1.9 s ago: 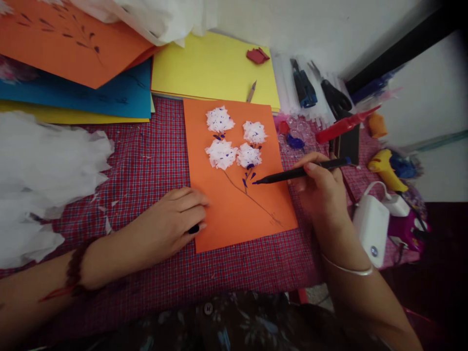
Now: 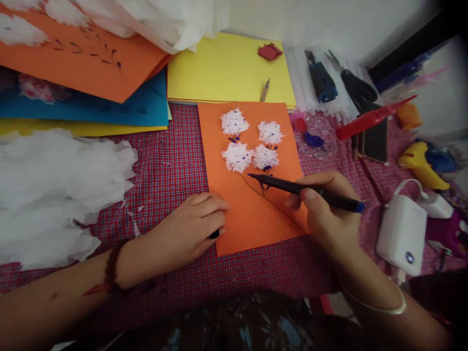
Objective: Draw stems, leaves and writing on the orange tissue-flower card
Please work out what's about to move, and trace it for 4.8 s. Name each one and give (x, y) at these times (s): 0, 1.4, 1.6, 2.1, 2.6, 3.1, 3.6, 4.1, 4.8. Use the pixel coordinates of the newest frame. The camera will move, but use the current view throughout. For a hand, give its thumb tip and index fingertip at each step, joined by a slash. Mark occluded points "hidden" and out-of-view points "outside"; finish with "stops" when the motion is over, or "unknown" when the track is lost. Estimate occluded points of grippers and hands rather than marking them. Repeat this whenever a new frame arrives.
black marker pen with blue end: (307, 191) (361, 139) (356, 139) (363, 157) (305, 182) (307, 181) (295, 186) (287, 184) (380, 149)
left hand: (217, 227)/(221, 232) (219, 225)/(221, 228) (217, 224)/(220, 229) (220, 226)/(228, 225) (222, 225)/(231, 224) (222, 227)/(230, 225) (223, 227)/(231, 225) (222, 227)/(230, 227) (221, 223)/(233, 222)
right hand: (301, 190)/(301, 187) (365, 132)/(371, 135) (357, 132)/(359, 136) (371, 158)/(357, 151) (301, 180)/(294, 173) (307, 179)/(297, 174) (291, 187)/(291, 181) (282, 188)/(282, 179) (387, 142)/(382, 145)

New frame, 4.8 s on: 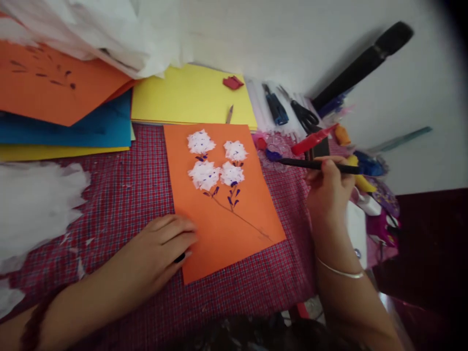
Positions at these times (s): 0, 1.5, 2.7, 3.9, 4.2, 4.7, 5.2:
black marker pen with blue end: (319, 166) (263, 195) (266, 191) (310, 160) (305, 161) (311, 159) (268, 192)
right hand: (323, 161)/(320, 163) (264, 192)/(261, 190) (265, 186)/(262, 186) (311, 157)/(315, 157) (309, 158)/(311, 158) (312, 159)/(315, 158) (266, 190)/(268, 187)

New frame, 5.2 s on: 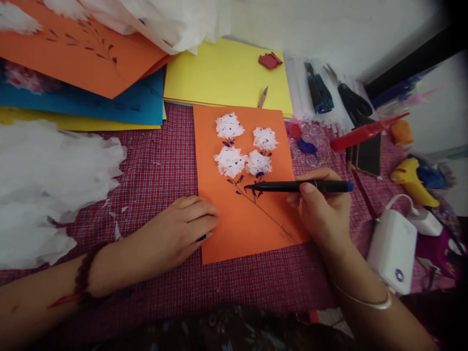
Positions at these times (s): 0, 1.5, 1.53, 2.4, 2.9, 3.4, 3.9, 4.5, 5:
black marker pen with blue end: (300, 186) (298, 192) (298, 192) (331, 188) (378, 162) (345, 152) (361, 160) (314, 197) (330, 191)
left hand: (207, 230)/(218, 230) (207, 230)/(217, 230) (207, 230)/(217, 230) (206, 229)/(218, 229) (202, 233)/(218, 235) (215, 278)/(229, 277) (215, 274)/(231, 271) (215, 277)/(229, 271) (213, 277)/(233, 269)
right hand: (298, 183)/(300, 180) (295, 187)/(295, 186) (294, 187)/(295, 186) (333, 176)/(330, 184) (384, 156)/(379, 158) (352, 149)/(347, 146) (364, 154)/(360, 158) (305, 192)/(303, 194) (320, 182)/(319, 188)

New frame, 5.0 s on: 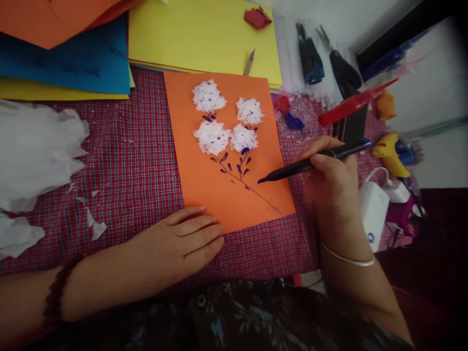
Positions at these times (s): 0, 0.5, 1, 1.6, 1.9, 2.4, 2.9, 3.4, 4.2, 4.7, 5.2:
black marker pen with blue end: (315, 162) (303, 164) (363, 134) (334, 126) (349, 129) (320, 188) (311, 189) (311, 193) (335, 188) (324, 192) (313, 195)
small black marker cap: hidden hidden hidden hidden hidden hidden hidden hidden (183, 232) (143, 178) (140, 176)
orange card with four tissue flowers: (227, 151) (227, 151) (227, 151) (227, 151) (227, 151) (227, 151) (227, 151) (227, 151) (227, 151) (235, 163) (224, 161)
left hand: (201, 255)/(221, 246) (195, 241)/(217, 234) (189, 236)/(218, 236) (193, 237)/(217, 233) (193, 235)/(218, 232) (195, 235)/(218, 233) (194, 234)/(218, 232) (195, 235)/(218, 232) (194, 225)/(205, 220) (171, 174)/(171, 172) (175, 183)/(169, 181)
right hand: (306, 154)/(305, 160) (293, 157)/(294, 162) (365, 126)/(366, 131) (331, 124)/(338, 124) (349, 130)/(355, 127) (321, 182)/(320, 182) (314, 183)/(313, 183) (313, 190)/(309, 188) (343, 183)/(339, 186) (341, 192)/(334, 183) (331, 193)/(332, 199)

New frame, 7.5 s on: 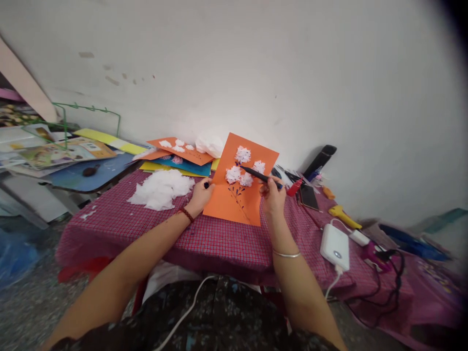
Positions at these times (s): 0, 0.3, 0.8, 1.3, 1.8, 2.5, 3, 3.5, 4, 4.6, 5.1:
black marker pen with blue end: (261, 176) (259, 176) (258, 175) (258, 176) (260, 176) (261, 176) (261, 176) (261, 177) (265, 176) (280, 182) (279, 189)
orange card with four tissue flowers: (241, 179) (242, 179) (242, 179) (243, 181) (240, 179) (241, 180) (242, 180) (243, 180) (241, 180) (239, 185) (234, 199)
right hand: (269, 178)/(269, 179) (267, 179)/(266, 178) (266, 179)/(266, 177) (265, 179)/(265, 177) (268, 180)/(267, 178) (267, 180)/(267, 177) (267, 180)/(267, 177) (267, 180)/(267, 178) (272, 181)/(272, 178) (295, 180)/(289, 183) (289, 188)/(287, 190)

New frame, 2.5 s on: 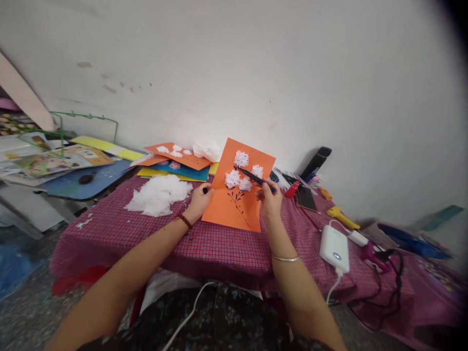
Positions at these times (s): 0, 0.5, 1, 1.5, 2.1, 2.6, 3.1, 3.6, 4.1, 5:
black marker pen with blue end: (257, 179) (258, 179) (258, 180) (262, 180) (277, 185) (276, 192) (246, 197) (244, 199) (240, 200) (227, 208)
small black marker cap: (205, 190) (206, 190) (205, 191) (204, 190) (204, 190) (210, 188) (219, 198) (221, 201) (224, 200) (210, 204)
orange card with four tissue flowers: (238, 184) (239, 184) (240, 184) (238, 184) (236, 189) (232, 203) stops
right hand: (264, 183)/(264, 181) (264, 183)/(264, 181) (264, 184)/(264, 181) (269, 184)/(269, 181) (292, 182)/(286, 186) (286, 191)/(284, 192) (254, 195)/(253, 196) (250, 195)/(250, 197) (245, 199)/(244, 198) (236, 211)/(233, 207)

